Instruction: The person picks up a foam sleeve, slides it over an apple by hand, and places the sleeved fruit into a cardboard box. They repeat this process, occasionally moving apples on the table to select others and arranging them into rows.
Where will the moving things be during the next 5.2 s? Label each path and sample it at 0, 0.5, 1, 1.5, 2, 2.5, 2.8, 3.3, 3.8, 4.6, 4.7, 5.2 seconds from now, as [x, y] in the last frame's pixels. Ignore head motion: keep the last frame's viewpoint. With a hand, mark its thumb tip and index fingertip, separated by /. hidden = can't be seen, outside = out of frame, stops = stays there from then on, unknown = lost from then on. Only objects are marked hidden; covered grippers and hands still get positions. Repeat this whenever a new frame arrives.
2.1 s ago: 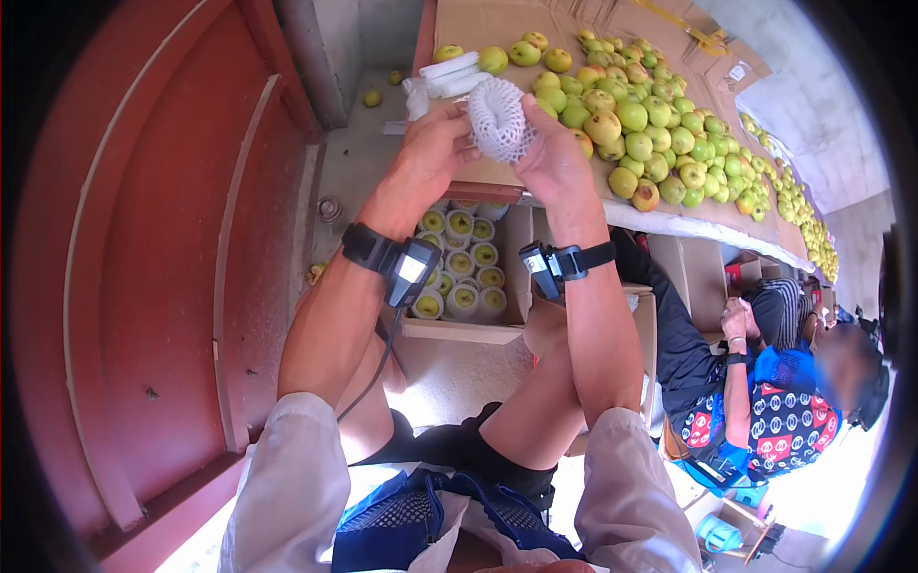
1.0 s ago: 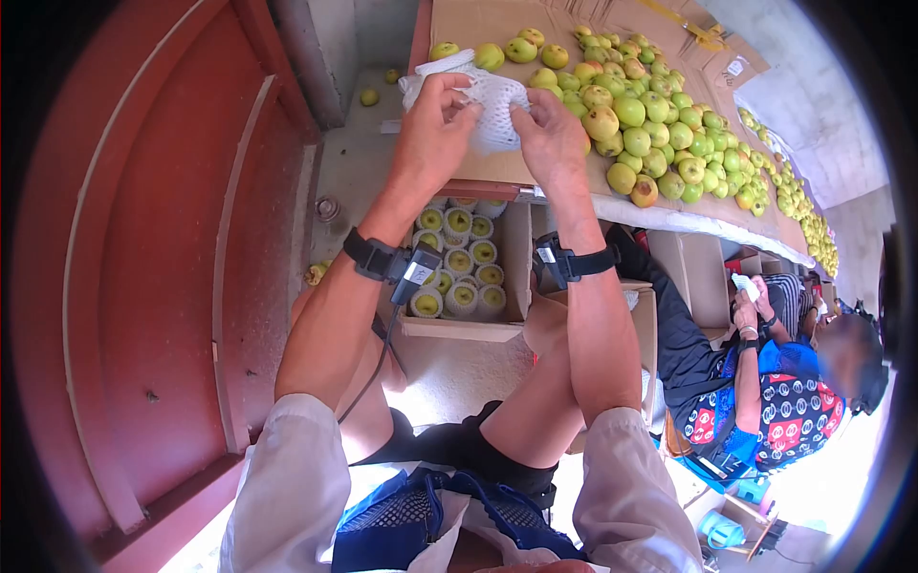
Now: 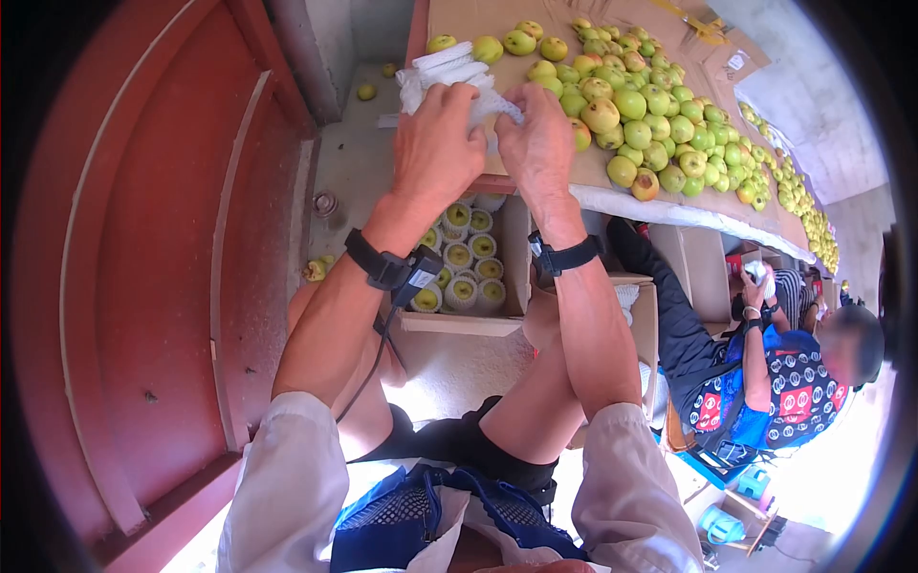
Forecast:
white foam net sleeve: [492, 107] [486, 111] [487, 113] [482, 115] [488, 115] [505, 112] [513, 116] [472, 107] [428, 86] [433, 82] [432, 81] [419, 76]
yellow-green apple with red blush: [601, 115] [601, 115] [601, 115] [601, 115] [601, 115] [601, 115] [601, 115] [601, 115] [604, 115] [610, 116] [612, 115] [544, 105]
left hand: [473, 125]/[470, 94] [463, 115]/[461, 95] [467, 120]/[462, 104] [462, 123]/[451, 108] [473, 95]/[468, 97] [496, 138]/[484, 104] [513, 153]/[503, 121] [476, 100]/[471, 89] [425, 67]/[428, 61] [428, 62]/[433, 58] [425, 61]/[433, 55] [402, 56]/[420, 48]
right hand: [507, 118]/[514, 101] [495, 127]/[502, 103] [486, 129]/[506, 101] [485, 130]/[505, 94] [508, 118]/[523, 87] [516, 111]/[515, 81] [513, 110]/[505, 83] [491, 113]/[475, 108] [596, 117]/[632, 112] [595, 119]/[628, 115] [599, 120]/[630, 115] [567, 101]/[541, 99]

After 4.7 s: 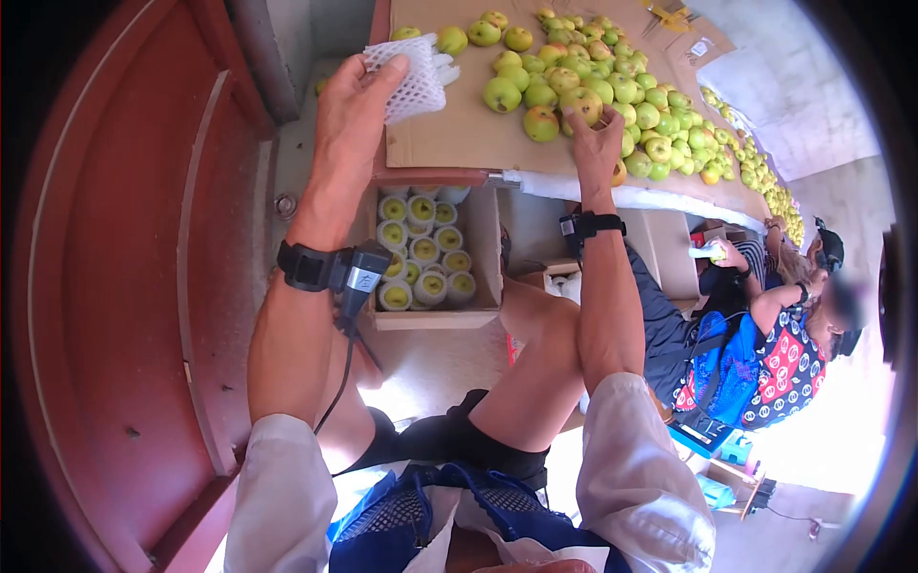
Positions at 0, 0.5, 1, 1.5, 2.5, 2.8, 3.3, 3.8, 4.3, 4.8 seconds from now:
white foam net sleeve: [407, 77] [394, 72] [384, 73] [386, 77] [428, 84] [455, 106] [464, 112] [476, 118] [479, 125] [472, 119]
yellow-green apple with red blush: [581, 106] [515, 98] [469, 124] [465, 127] [467, 133] hidden hidden hidden [485, 128] [485, 128]
left hand: [402, 57]/[407, 51] [378, 52]/[395, 44] [368, 48]/[393, 37] [371, 52]/[395, 42] [391, 62]/[423, 53] [421, 85]/[450, 73] [436, 95]/[458, 82] [445, 94]/[469, 84] [468, 107]/[469, 111] [455, 103]/[452, 110]
right hand: [569, 112]/[599, 106] [538, 94]/[512, 92] [462, 128]/[482, 112] [449, 146]/[484, 111] [497, 89]/[476, 101] [504, 78]/[459, 83] [515, 85]/[479, 85] [518, 97]/[493, 98] [517, 103]/[502, 104] [490, 101]/[491, 111]

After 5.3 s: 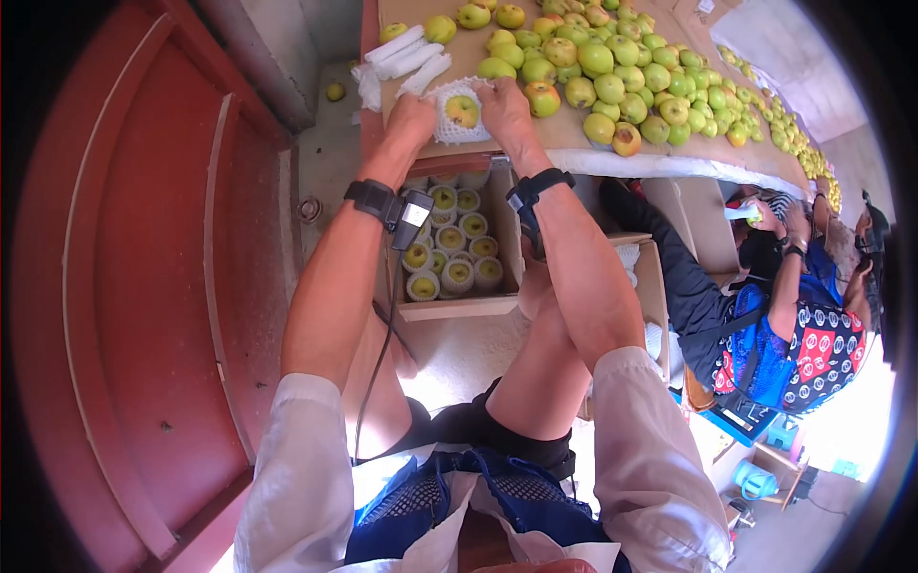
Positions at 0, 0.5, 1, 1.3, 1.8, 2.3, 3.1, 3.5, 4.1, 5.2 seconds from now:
white foam net sleeve: [460, 115] [460, 105] [463, 92] [464, 83] [469, 81] [478, 84] [466, 89] [459, 77] [452, 78] [402, 111]
yellow-green apple with red blush: [460, 110] [459, 100] [460, 84] [460, 75] [470, 74] [481, 78] [463, 79] [457, 71] [451, 73] [420, 114]
left hand: [433, 98]/[424, 106] [427, 89]/[436, 94] [421, 87]/[436, 78] [419, 78]/[434, 68] [417, 83]/[428, 76] [434, 66]/[439, 67] [442, 82]/[437, 67] [452, 80]/[441, 58] [443, 78]/[439, 62] [434, 120]/[406, 92]
right hand: [475, 86]/[490, 89] [481, 71]/[482, 81] [494, 54]/[483, 60] [498, 42]/[485, 47] [504, 39]/[492, 40] [501, 40]/[496, 43] [523, 50]/[516, 53] [521, 58]/[505, 65] [510, 59]/[505, 58] [423, 148]/[419, 92]

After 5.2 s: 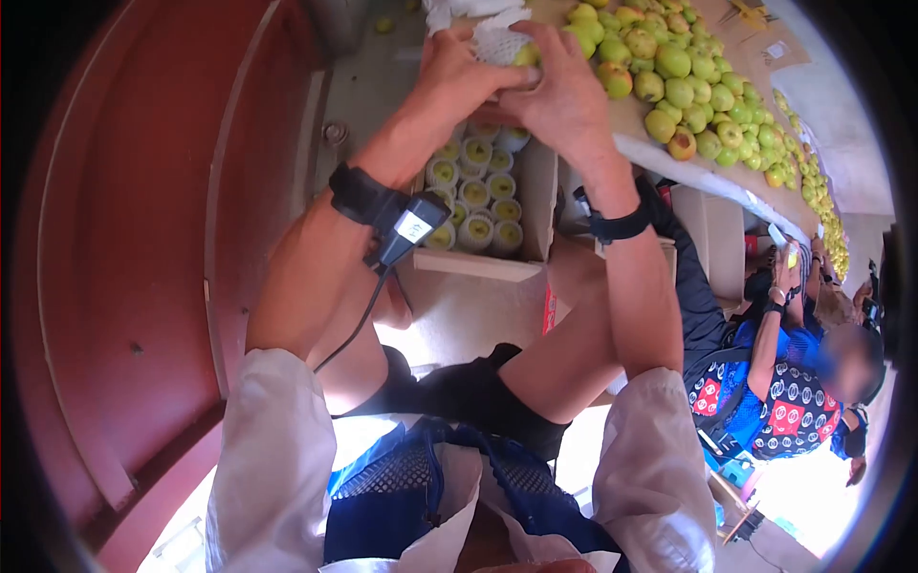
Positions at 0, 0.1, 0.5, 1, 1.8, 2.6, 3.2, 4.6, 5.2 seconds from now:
white foam net sleeve: [501, 43] [505, 69] [465, 174] [474, 181] [464, 181] [464, 184] [472, 185] stops
yellow-green apple with red blush: [519, 53] [525, 78] [470, 167] [473, 178] [462, 176] [468, 180] stops
white foam net sleeve: hidden hidden hidden hidden hidden [468, 23] [468, 23] [431, 31] [483, 59]
left hand: [528, 64]/[497, 28] [529, 61]/[514, 29] [436, 13]/[426, 13] [406, 7]/[400, 10] [390, 13]/[394, 17] [349, 2]/[350, 0] [341, 3]/outside [413, 28]/[418, 26] [462, 49]/[468, 50]
right hand: [504, 90]/[518, 32] [506, 98]/[514, 38] [475, 187]/[465, 144] [469, 188]/[489, 156] [459, 185]/[476, 167] [460, 181]/[475, 163] [428, 147]/[427, 153] [451, 87]/[446, 73] [508, 57]/[501, 52]

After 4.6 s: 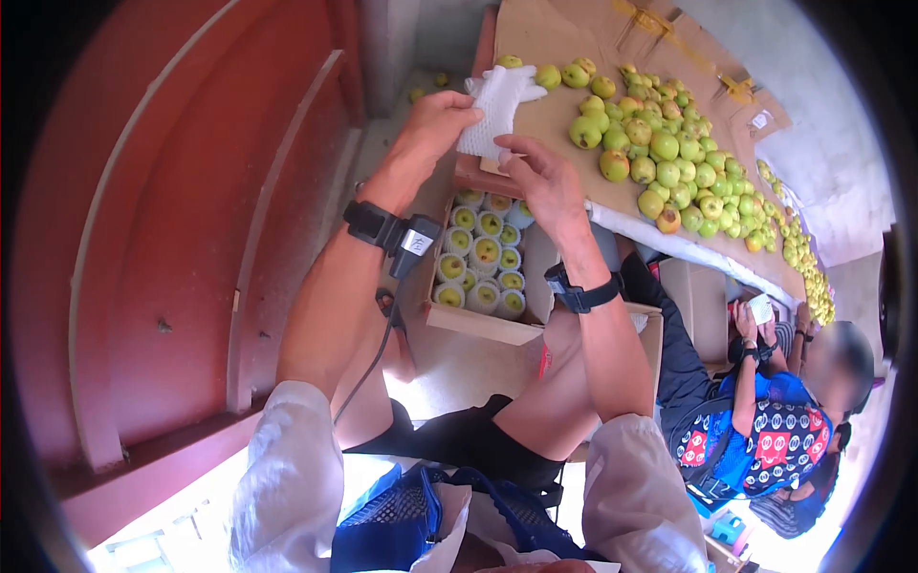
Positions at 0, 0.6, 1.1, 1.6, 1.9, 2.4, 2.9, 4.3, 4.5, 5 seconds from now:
white foam net sleeve: [491, 115] [527, 143] [531, 147] [529, 147] [537, 142] [548, 147] [571, 143] [539, 142] [541, 141] [554, 142]
left hand: [485, 110]/[484, 108] [516, 134]/[517, 134] [527, 137]/[530, 140] [526, 137]/[528, 136] [524, 140]/[528, 128] [525, 139]/[550, 130] [562, 174]/[570, 125] [529, 120]/[541, 122] [529, 116]/[544, 120] [539, 151]/[545, 136]
right hand: [507, 162]/[502, 150] [550, 145]/[544, 140] [555, 150]/[545, 144] [572, 147]/[577, 146] [575, 145]/[556, 148] [575, 156]/[554, 148] [574, 151]/[576, 132] [576, 143]/[559, 135] [585, 140]/[564, 133] [602, 138]/[580, 132]

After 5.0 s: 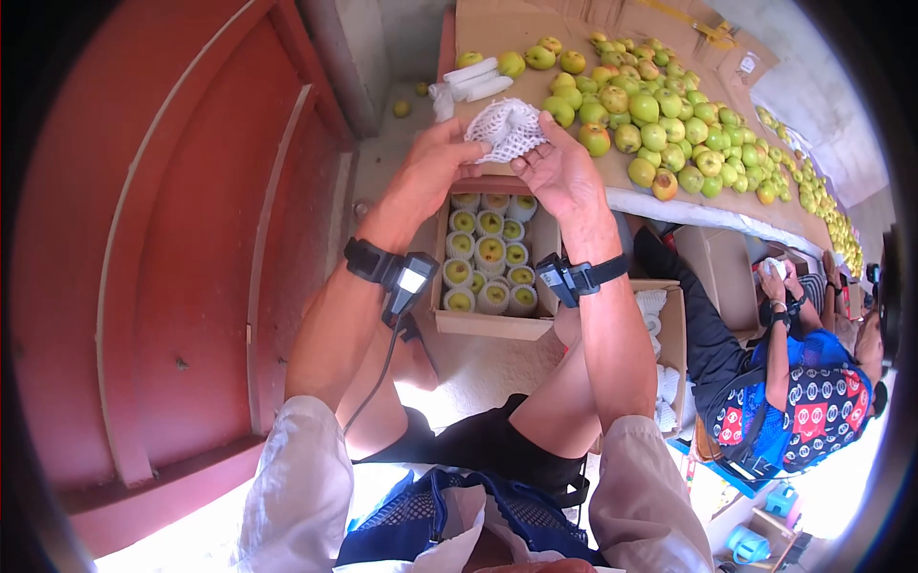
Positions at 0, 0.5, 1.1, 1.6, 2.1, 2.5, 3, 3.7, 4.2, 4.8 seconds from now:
white foam net sleeve: [506, 130] [505, 133] [508, 140] [513, 142] [496, 145] [482, 139] [488, 141] [512, 134] [511, 136] [479, 107]
left hand: [484, 144]/[492, 128] [476, 123]/[490, 116] [483, 135]/[483, 126] [494, 133]/[488, 130] [474, 144]/[471, 127] [461, 131]/[461, 117] [464, 131]/[472, 114] [495, 117]/[503, 109] [489, 110]/[508, 110] [455, 84]/[470, 81]
right hand: [549, 114]/[527, 114] [545, 117]/[514, 112] [531, 124]/[521, 125] [530, 122]/[523, 126] [518, 124]/[515, 126] [529, 114]/[508, 131] [527, 112]/[507, 128] [547, 107]/[527, 106] [525, 109]/[505, 108] [592, 133]/[622, 128]

